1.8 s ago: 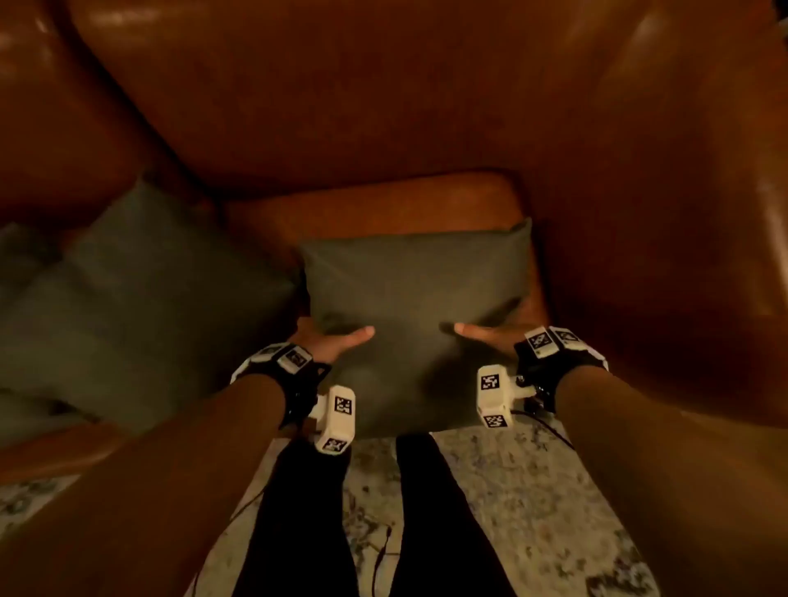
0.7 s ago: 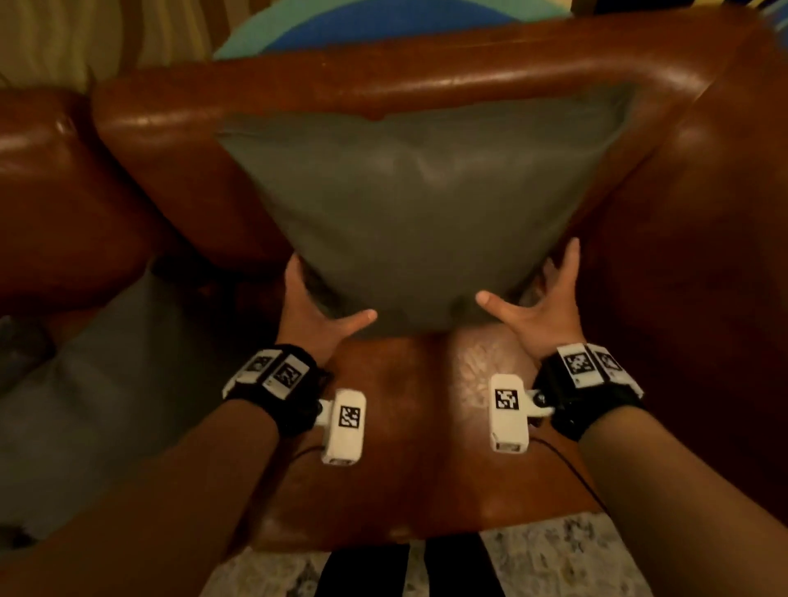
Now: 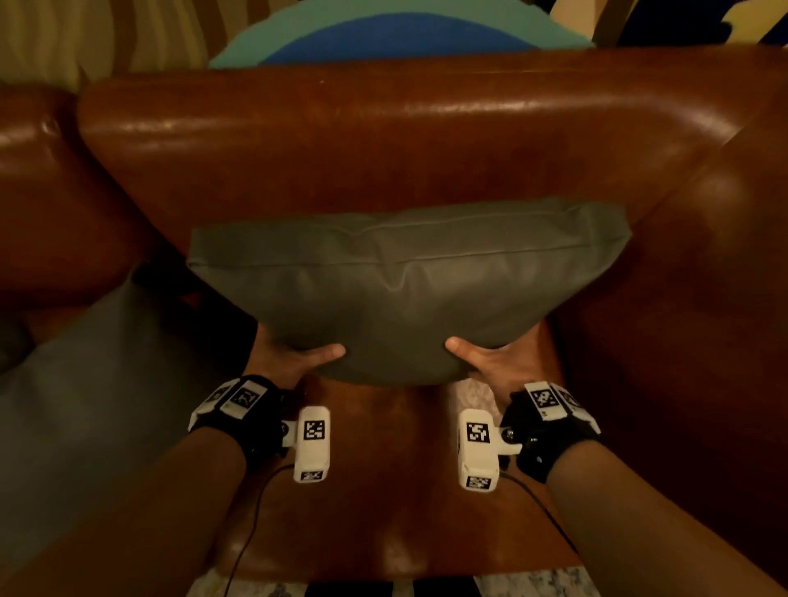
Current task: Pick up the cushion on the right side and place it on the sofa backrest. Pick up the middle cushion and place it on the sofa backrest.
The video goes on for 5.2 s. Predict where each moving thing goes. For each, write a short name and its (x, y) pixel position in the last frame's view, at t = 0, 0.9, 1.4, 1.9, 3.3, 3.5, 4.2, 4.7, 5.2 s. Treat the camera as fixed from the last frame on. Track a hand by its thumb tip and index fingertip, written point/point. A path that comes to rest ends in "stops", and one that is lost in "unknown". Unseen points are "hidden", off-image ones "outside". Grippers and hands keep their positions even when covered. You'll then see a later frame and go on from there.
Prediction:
gray cushion: (406, 289) (417, 294) (417, 289) (431, 304) (218, 330) stops
gray cushion: (98, 406) (98, 406) (98, 406) (98, 406) (102, 407) (98, 328) (167, 298) (165, 290) (137, 298)
left hand: (349, 343)/(310, 306) (358, 333)/(355, 189) (352, 292)/(358, 224) (289, 393)/(288, 332) outside outside (13, 394)/outside outside outside
right hand: (444, 341)/(491, 307) (471, 351)/(476, 212) (471, 324)/(477, 234) (472, 349)/(487, 241) (45, 407)/(158, 336) (102, 357)/(176, 292) (168, 359)/(216, 331) (133, 328)/(163, 385) (101, 361)/(76, 237)

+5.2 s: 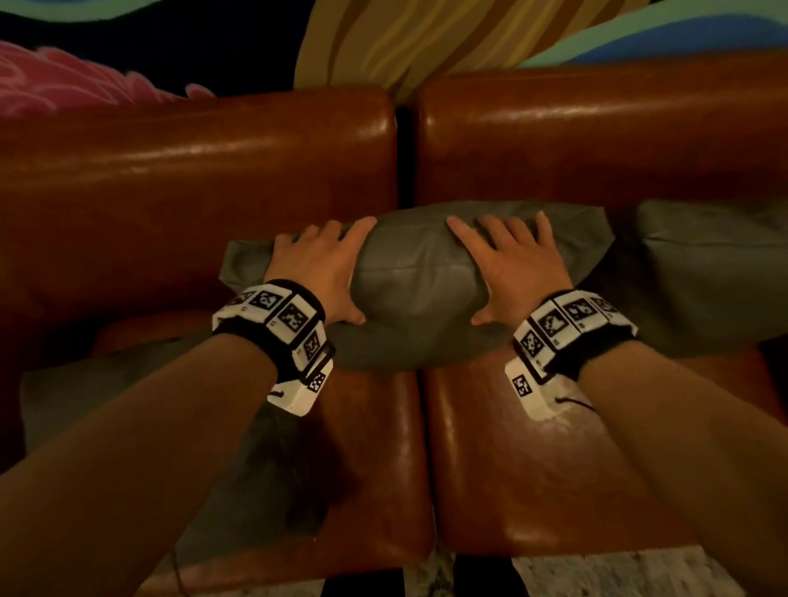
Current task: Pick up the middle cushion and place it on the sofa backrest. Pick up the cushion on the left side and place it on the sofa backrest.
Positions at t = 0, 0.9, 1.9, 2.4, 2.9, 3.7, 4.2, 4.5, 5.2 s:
gray cushion: (419, 283) (427, 275) (421, 264) (467, 289) stops
gray cushion: (172, 449) (172, 449) (172, 449) (172, 449) outside (16, 336) (75, 315) (85, 316) (126, 310)
left hand: (365, 324)/(368, 220) (379, 302)/(386, 213) (372, 293)/(348, 311) (108, 424)/(99, 419) (72, 434)/(49, 424) (90, 373)/(30, 327) (92, 359)/(32, 312) (40, 388)/(42, 376) (90, 344)/(87, 225)
right hand: (471, 332)/(454, 220) (476, 299)/(462, 210) (510, 285)/(497, 321) (357, 397)/(352, 408) (159, 404)/(249, 362) (155, 368)/(265, 307) (179, 354)/(262, 303) (107, 386)/(155, 392) (183, 339)/(142, 229)

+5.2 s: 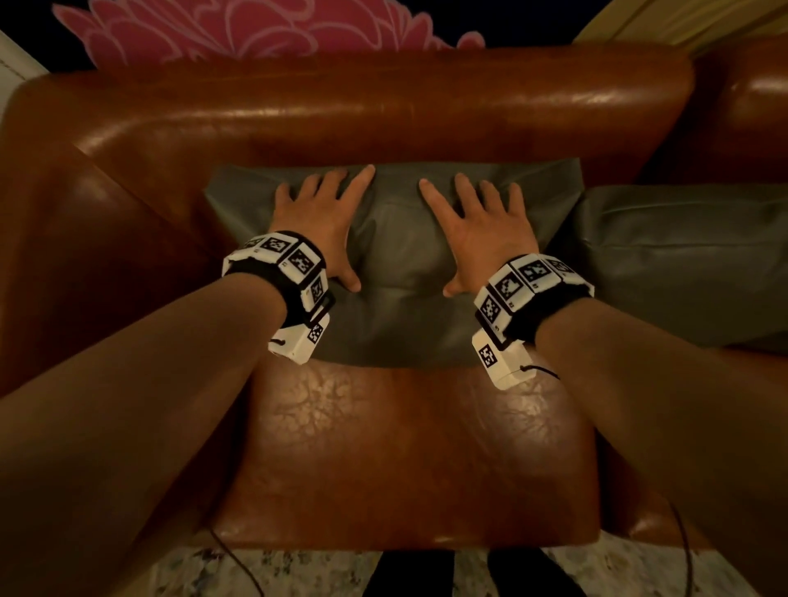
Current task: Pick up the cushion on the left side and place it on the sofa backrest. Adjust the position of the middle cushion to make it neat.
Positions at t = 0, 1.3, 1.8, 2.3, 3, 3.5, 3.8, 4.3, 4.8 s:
gray cushion: (689, 261) (689, 261) (689, 261) (689, 261) (689, 261) (689, 261) (689, 261) (618, 256) (626, 254)
gray cushion: (400, 261) (282, 262) (277, 267) (320, 246) (338, 254) (315, 278) stops
left hand: (357, 293)/(366, 170) (228, 298)/(235, 190) (252, 364)/(242, 356) (267, 295)/(252, 280) (272, 296)/(260, 281) (299, 333)/(307, 360) (458, 404)/(450, 400) (618, 330)/(556, 276) (635, 308)/(553, 266)
right hand: (445, 296)/(427, 178) (348, 283)/(342, 204) (354, 336)/(384, 342) (350, 282)/(393, 271) (358, 284)/(400, 286) (427, 348)/(439, 347) (605, 407)/(598, 409) (764, 315)/outside (765, 293)/outside

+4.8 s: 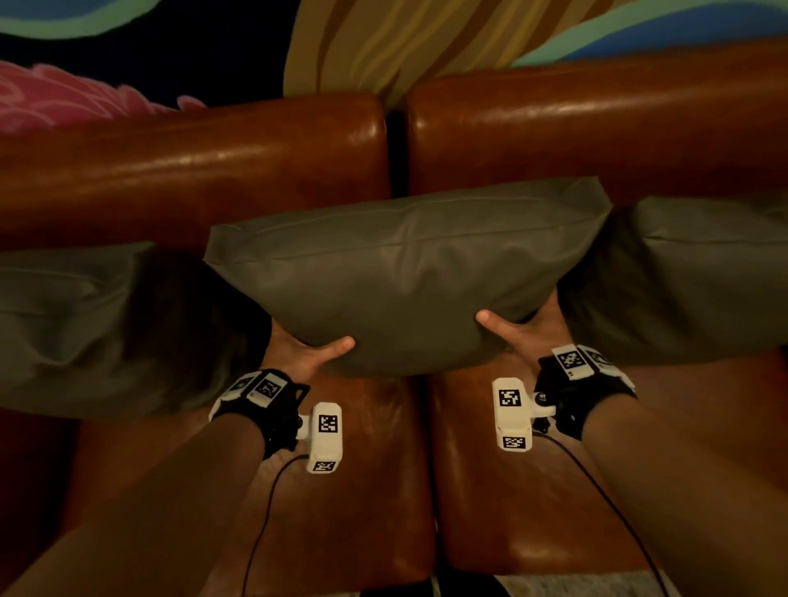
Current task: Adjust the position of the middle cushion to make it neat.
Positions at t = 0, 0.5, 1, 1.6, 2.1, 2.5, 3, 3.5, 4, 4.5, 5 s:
gray cushion: (689, 283) (689, 283) (608, 277) (703, 260) (689, 257) (704, 250) (724, 247) (734, 243) (694, 271) stops
gray cushion: (409, 281) (389, 295) (389, 295) (389, 295) (389, 295) (389, 295) (389, 295) (389, 295) (389, 295) (418, 284) (425, 283)
left hand: (355, 340)/(304, 303) (482, 423)/(475, 418) (687, 323)/(581, 276) (769, 281)/(660, 251) (756, 282)/(672, 311) (767, 269)/(689, 298) outside/(712, 278) outside/(726, 274) (457, 412)/(439, 410) (361, 351)/(314, 315) (361, 341)/(334, 306)
right hand: (477, 313)/(534, 264) (619, 413)/(628, 410) outside outside outside/(780, 303) outside outside outside (576, 391)/(569, 389) (470, 325)/(520, 284) (479, 323)/(515, 279)

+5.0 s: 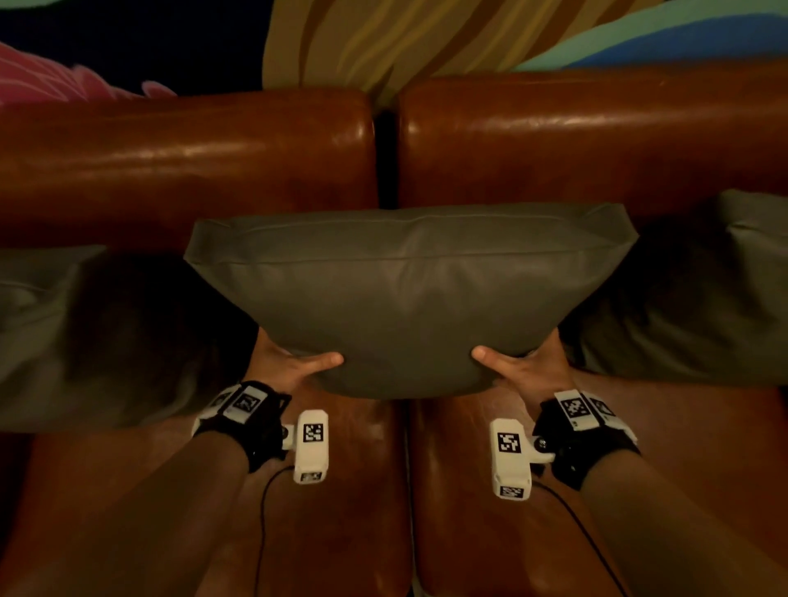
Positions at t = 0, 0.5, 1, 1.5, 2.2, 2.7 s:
left hand: (339, 361)/(312, 320) (340, 360)/(300, 317) (336, 380)/(301, 338) (343, 358)/(336, 363) (335, 320)/(361, 348) (334, 264)/(361, 311)
right hand: (466, 351)/(509, 303) (467, 347)/(526, 307) (473, 360)/(487, 338) (477, 347)/(492, 359) (481, 308)/(468, 335) (473, 266)/(465, 307)

